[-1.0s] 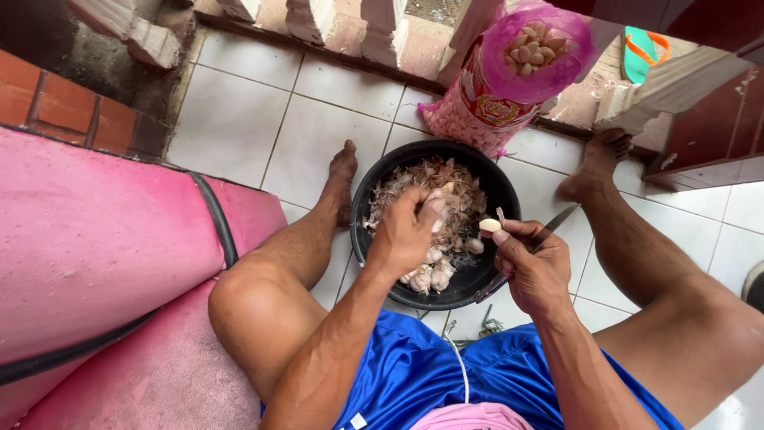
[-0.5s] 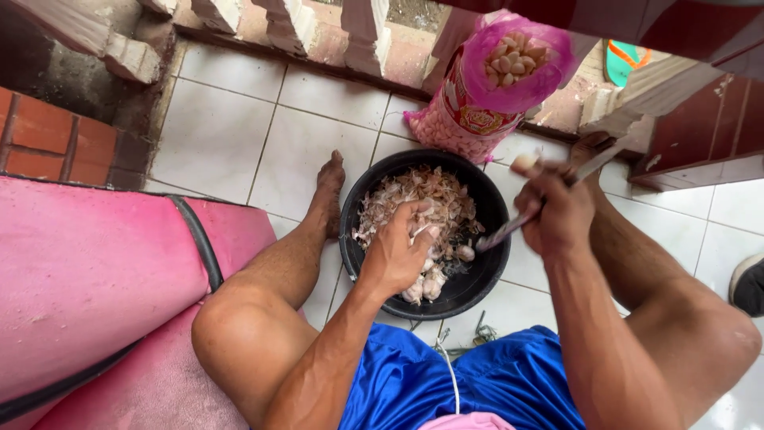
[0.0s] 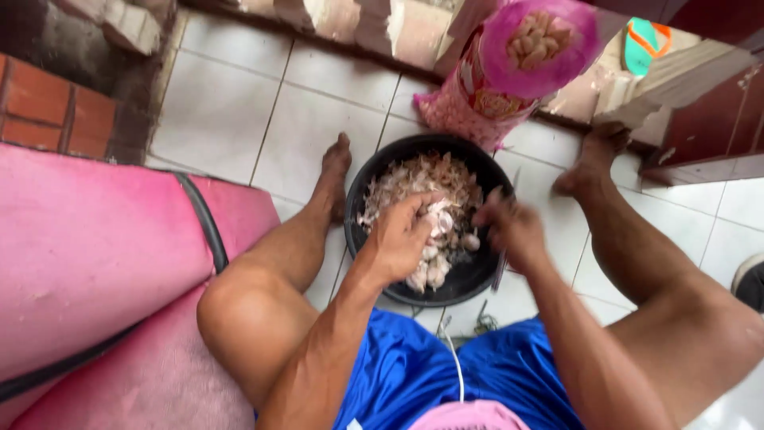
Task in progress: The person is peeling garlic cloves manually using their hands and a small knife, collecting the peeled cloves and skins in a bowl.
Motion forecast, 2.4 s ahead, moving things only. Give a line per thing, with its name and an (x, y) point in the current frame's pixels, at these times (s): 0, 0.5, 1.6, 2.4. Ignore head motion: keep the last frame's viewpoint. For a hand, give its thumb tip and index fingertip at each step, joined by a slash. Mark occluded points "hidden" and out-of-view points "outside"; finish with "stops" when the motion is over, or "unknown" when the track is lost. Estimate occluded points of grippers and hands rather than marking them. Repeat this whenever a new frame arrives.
small knife: (506, 233) (501, 255) (519, 258) (520, 265)
garlic clove: (439, 219) (466, 232) (484, 240) (479, 242)
left hand: (430, 222)/(441, 196) (456, 243)/(472, 221) (474, 246)/(474, 243) (447, 227)/(451, 224)
right hand: (497, 190)/(485, 205) (476, 236)/(475, 224) (486, 242)/(491, 232) (485, 253)/(485, 233)

